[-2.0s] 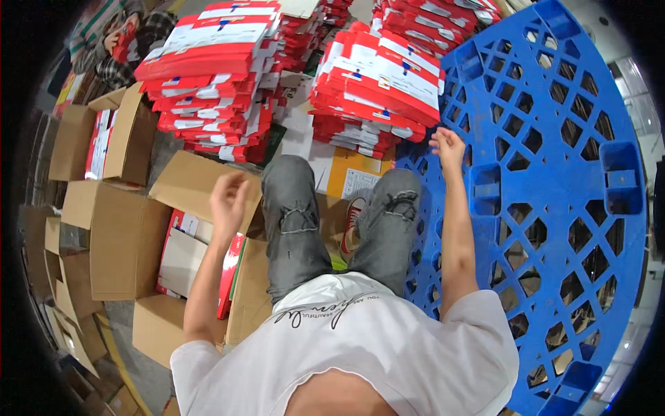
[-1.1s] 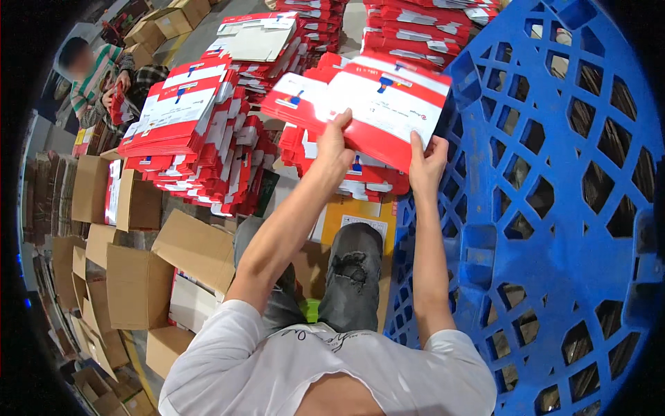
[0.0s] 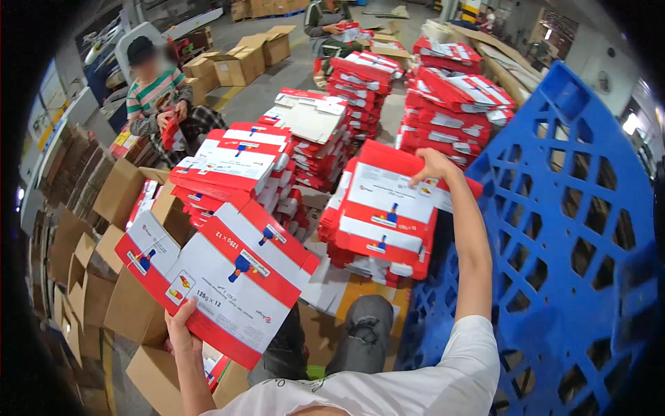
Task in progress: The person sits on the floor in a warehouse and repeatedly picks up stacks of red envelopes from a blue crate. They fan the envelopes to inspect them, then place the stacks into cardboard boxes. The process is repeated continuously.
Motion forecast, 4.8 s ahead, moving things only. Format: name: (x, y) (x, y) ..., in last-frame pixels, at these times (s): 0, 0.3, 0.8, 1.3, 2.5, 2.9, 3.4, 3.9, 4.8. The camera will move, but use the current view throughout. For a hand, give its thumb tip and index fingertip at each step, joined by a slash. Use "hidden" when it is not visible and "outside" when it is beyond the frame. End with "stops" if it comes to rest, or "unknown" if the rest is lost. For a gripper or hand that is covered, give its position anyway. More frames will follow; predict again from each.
bundle of red and white flat cartons: (229, 276) (229, 264) (271, 273) (289, 301) (300, 309) (285, 303) stops
bundle of red and white flat cartons: (395, 200) (423, 162) (320, 311) (305, 326) (331, 313) (310, 314) (313, 316) stops
left hand: (192, 301)/(181, 282) (185, 287)/(180, 265) (264, 285)/(262, 264) (302, 303)/(303, 286) (330, 344)/(332, 324) (310, 351)/(319, 331) (309, 351)/(322, 333) (306, 349)/(320, 331) (305, 347)/(320, 331)
right hand: (413, 185)/(419, 163) (444, 172)/(445, 127) (304, 317)/(298, 314) (299, 325)/(294, 322) (342, 311)/(351, 289) (326, 309)/(330, 294) (332, 312)/(342, 292) (323, 316)/(338, 309) (336, 316)/(336, 298)

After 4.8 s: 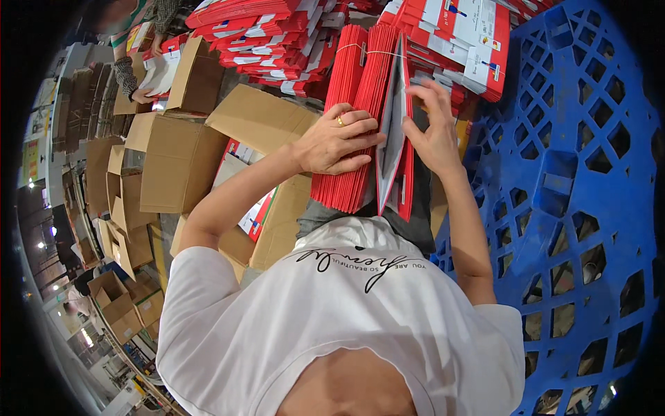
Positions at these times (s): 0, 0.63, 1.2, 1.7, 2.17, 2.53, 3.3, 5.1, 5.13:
bundle of red and white flat cartons: (339, 114) (340, 115) (341, 114) (345, 114) (348, 115) (350, 115) (349, 116) (362, 116) (362, 116)
bundle of red and white flat cartons: (382, 120) (386, 120) (391, 120) (396, 120) (402, 121) (407, 121) (410, 123) (418, 126) (418, 126)
left hand: (364, 160)/(384, 137) (368, 162)/(388, 136) (371, 162)/(389, 130) (375, 161)/(392, 130) (374, 159)/(391, 128) (377, 161)/(388, 133) (376, 157)/(395, 127) (366, 156)/(379, 133) (366, 156)/(378, 133)
right hand: (404, 118)/(405, 94) (388, 109)/(409, 99) (409, 111)/(391, 88) (396, 104)/(416, 94) (413, 107)/(403, 90) (392, 104)/(418, 98) (409, 105)/(405, 85) (406, 101)/(401, 76) (407, 101)/(393, 75)

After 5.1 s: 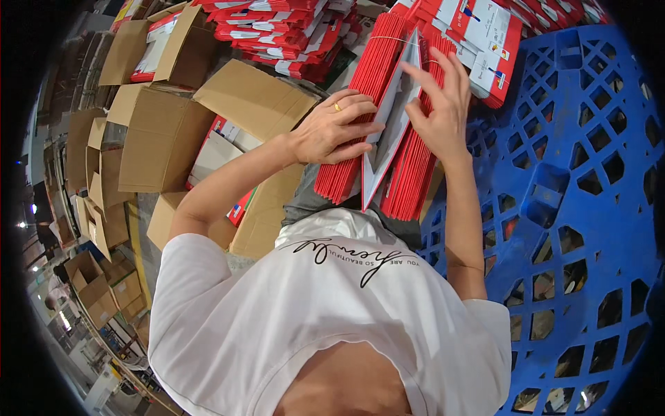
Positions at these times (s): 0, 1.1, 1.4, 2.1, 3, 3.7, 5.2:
bundle of red and white flat cartons: (368, 107) (375, 109) (374, 105) (379, 110) (384, 113) (388, 117) (345, 106)
bundle of red and white flat cartons: (424, 125) (425, 129) (423, 126) (425, 127) (425, 128) (423, 127) (393, 135)
left hand: (367, 149)/(382, 126) (370, 150)/(386, 122) (365, 148)/(382, 117) (372, 150)/(388, 120) (377, 151)/(384, 119) (377, 151)/(394, 123) (354, 114)/(343, 86)
right hand: (415, 98)/(407, 70) (413, 96)/(398, 72) (406, 91)/(416, 82) (413, 95)/(399, 72) (416, 93)/(397, 71) (410, 94)/(418, 80) (409, 106)/(384, 97)

